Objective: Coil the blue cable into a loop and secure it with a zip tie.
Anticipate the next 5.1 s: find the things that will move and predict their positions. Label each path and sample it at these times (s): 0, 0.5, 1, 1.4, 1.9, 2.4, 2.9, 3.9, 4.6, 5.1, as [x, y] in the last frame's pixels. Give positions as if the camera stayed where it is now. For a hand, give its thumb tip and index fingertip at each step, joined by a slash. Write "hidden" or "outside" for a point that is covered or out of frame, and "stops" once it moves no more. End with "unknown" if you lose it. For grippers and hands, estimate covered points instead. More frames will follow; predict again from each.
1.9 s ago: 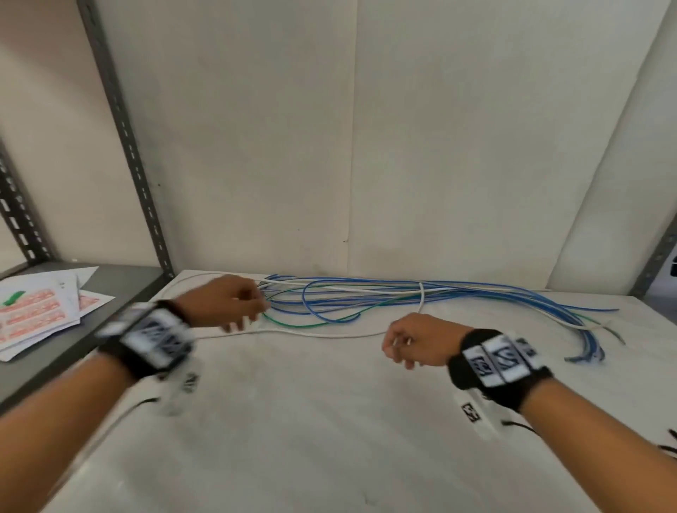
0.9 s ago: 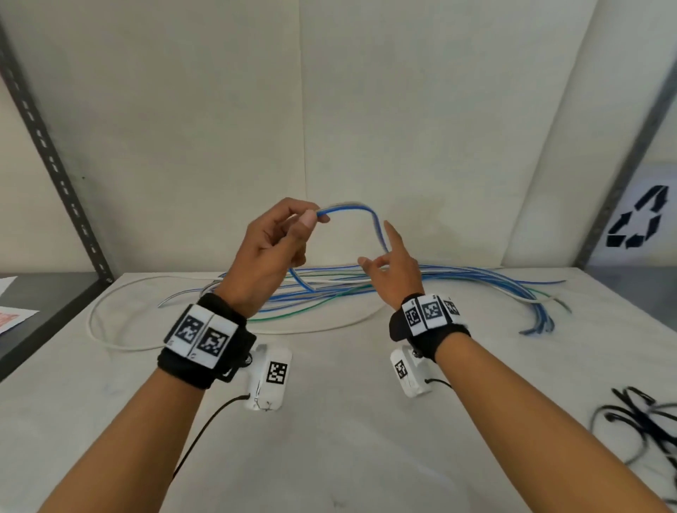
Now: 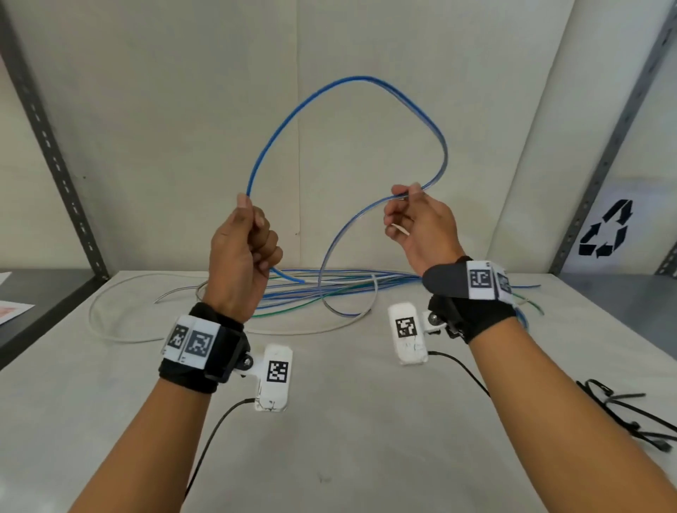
blue cable: [434, 132] [441, 176] [381, 230] [312, 325] [314, 335] [315, 333] [323, 291] [328, 297] [326, 279] [326, 302]
left hand: [240, 197]/[258, 228] [257, 218]/[272, 242] [258, 223]/[261, 243] [241, 205]/[249, 230] [283, 222]/[289, 236] [309, 246]/[318, 247] [313, 251]/[316, 245] [317, 262]/[319, 266] [306, 250]/[309, 252] [319, 249]/[323, 272]
right hand: [413, 188]/[391, 197] [419, 208]/[402, 204] [381, 243]/[380, 246] [324, 253]/[323, 267] [326, 276]/[328, 285] [335, 260]/[342, 246] [341, 258]/[331, 247] [337, 260]/[325, 255] [337, 249]/[331, 244] [324, 270]/[318, 266]

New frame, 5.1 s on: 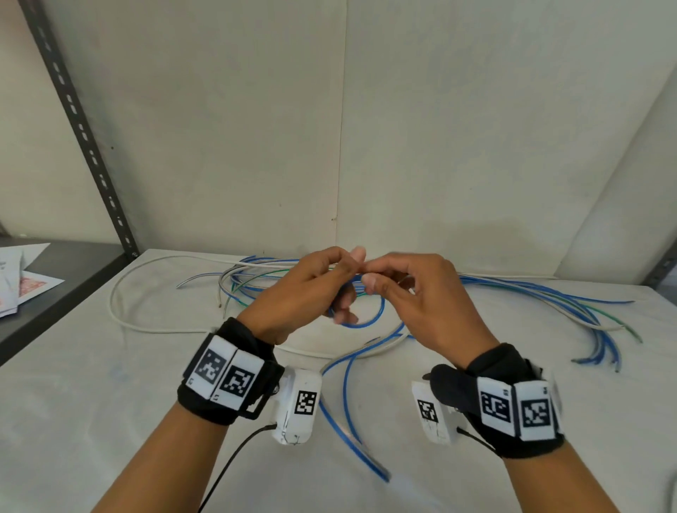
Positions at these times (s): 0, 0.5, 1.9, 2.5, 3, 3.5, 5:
blue cable: [365, 315] [355, 301] [356, 295] [348, 262] [365, 304] [338, 261] [339, 258]
left hand: [361, 250]/[364, 277] [348, 235]/[327, 267] [348, 244]/[336, 277] [317, 226]/[318, 250] [360, 252]/[345, 287] [309, 224]/[306, 249] [307, 224]/[306, 254]
right hand: [366, 277]/[358, 271] [365, 260]/[366, 261] [375, 266]/[365, 278] [376, 247]/[354, 261] [383, 273]/[374, 292] [368, 260]/[354, 264] [369, 257]/[353, 265]

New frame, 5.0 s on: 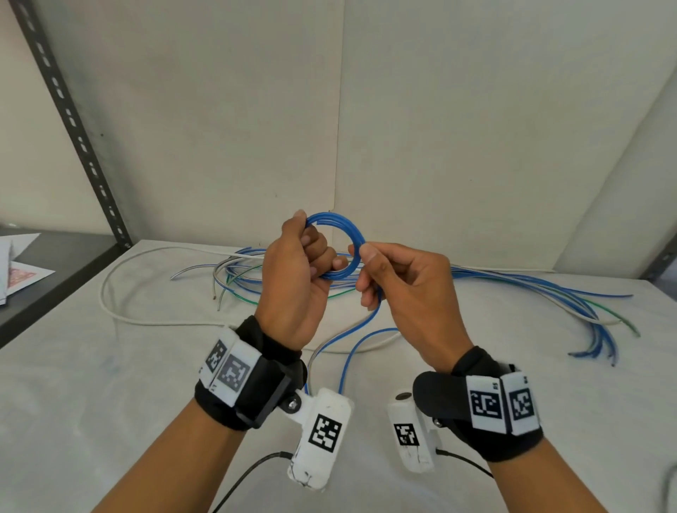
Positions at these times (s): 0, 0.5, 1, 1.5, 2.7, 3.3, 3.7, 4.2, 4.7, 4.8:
blue cable: [335, 249] [349, 280] [337, 266] [343, 251] [361, 272] [360, 254] [366, 250] [361, 298] [339, 249] [340, 248]
left hand: [303, 214]/[301, 245] [341, 223]/[328, 276] [335, 215]/[315, 255] [324, 206]/[314, 250] [352, 247]/[361, 247] [346, 238]/[354, 227] [350, 235]/[360, 227] [364, 232]/[359, 287] [317, 199]/[298, 232] [315, 197]/[298, 232]
right hand: [367, 248]/[350, 256] [379, 271]/[367, 278] [384, 255]/[369, 252] [378, 241]/[360, 252] [387, 255]/[374, 267] [390, 238]/[371, 248] [400, 226]/[381, 249] [368, 262]/[361, 275] [381, 237]/[381, 252] [381, 236]/[379, 267]

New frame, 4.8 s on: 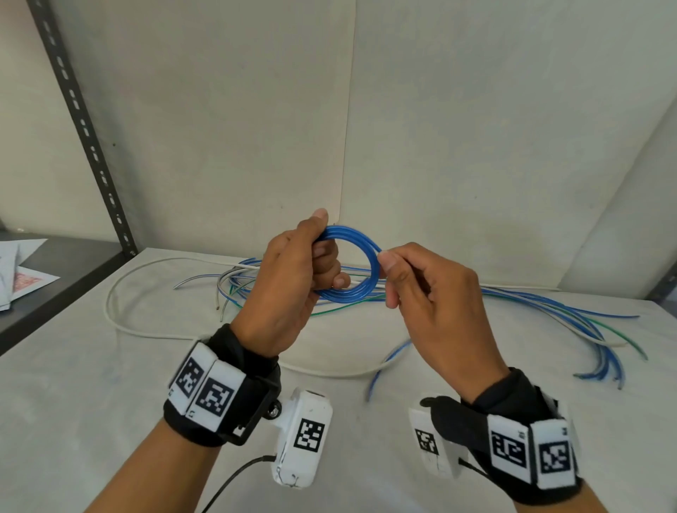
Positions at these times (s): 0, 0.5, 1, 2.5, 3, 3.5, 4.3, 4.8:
blue cable: [347, 264] [357, 264] [357, 297] [333, 263] [355, 264] [350, 290] [323, 249] [344, 251]
left hand: [323, 212]/[305, 247] [328, 217]/[322, 255] [358, 241]/[345, 297] [321, 214]/[305, 253] [331, 226]/[335, 269] [347, 240]/[328, 275] [290, 210]/[290, 246] [308, 220]/[327, 256]
right hand: [388, 253]/[385, 285] [386, 257]/[373, 274] [389, 277]/[384, 287] [389, 260]/[370, 266] [394, 255]/[373, 271] [388, 271]/[373, 283] [364, 268]/[343, 282] [380, 259]/[360, 270]

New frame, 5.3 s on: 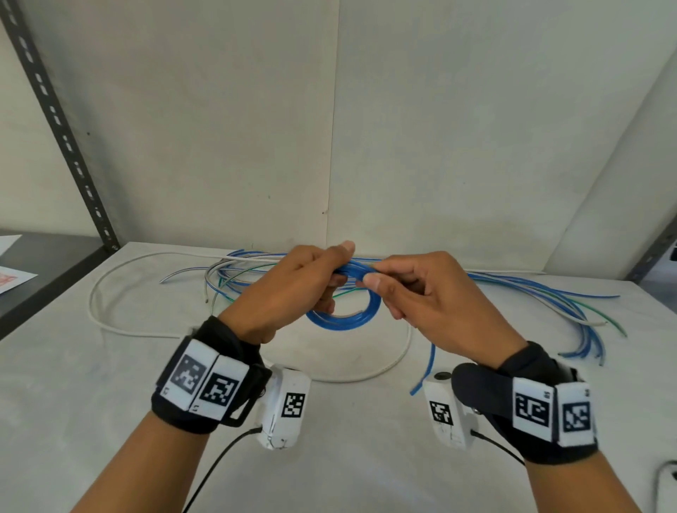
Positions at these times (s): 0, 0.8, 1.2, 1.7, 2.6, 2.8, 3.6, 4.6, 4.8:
blue cable: [345, 297] [339, 255] [352, 287] [321, 248] [343, 286] [344, 284] [335, 279] [371, 244] [368, 240]
left hand: [351, 243]/[331, 288] [301, 210]/[302, 251] [335, 219]/[340, 276] [299, 197]/[284, 242] [330, 230]/[336, 283] [334, 233]/[331, 273] [320, 226]/[333, 270] [352, 249]/[358, 244] [344, 248]/[351, 238]
right hand: [371, 276]/[367, 296] [366, 255]/[353, 246] [374, 264]/[368, 277] [381, 248]/[377, 238] [371, 268]/[375, 254] [371, 266]/[366, 253] [358, 269]/[360, 241] [394, 242]/[401, 217] [399, 239]/[405, 213]

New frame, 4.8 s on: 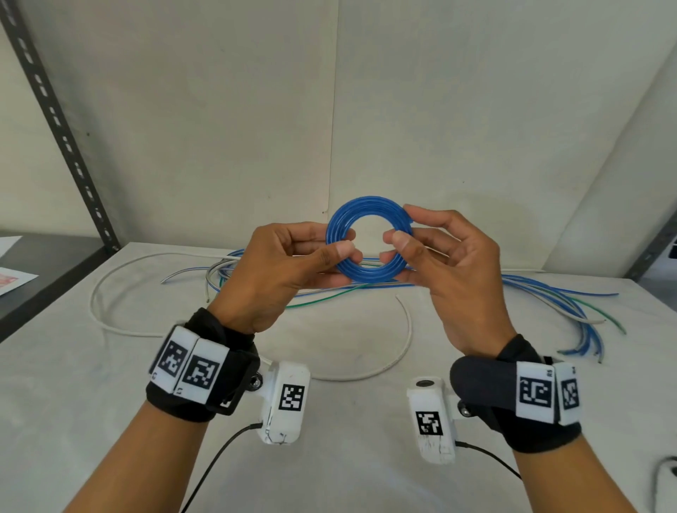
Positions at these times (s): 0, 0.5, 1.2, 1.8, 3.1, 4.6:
blue cable: [369, 239] [362, 234] [344, 268] [344, 288] [465, 409] [336, 287]
black zip tie: hidden hidden hidden hidden [647, 480] [364, 250]
left hand: [345, 248]/[352, 238] [332, 232]/[343, 230] [344, 254]/[355, 247] [336, 228]/[355, 275] [481, 352]/[463, 394] [326, 244]/[326, 270]
right hand: [399, 238]/[405, 212] [393, 245]/[400, 209] [372, 268]/[369, 234] [373, 280]/[365, 249] [676, 484]/[644, 453] [367, 248]/[362, 241]

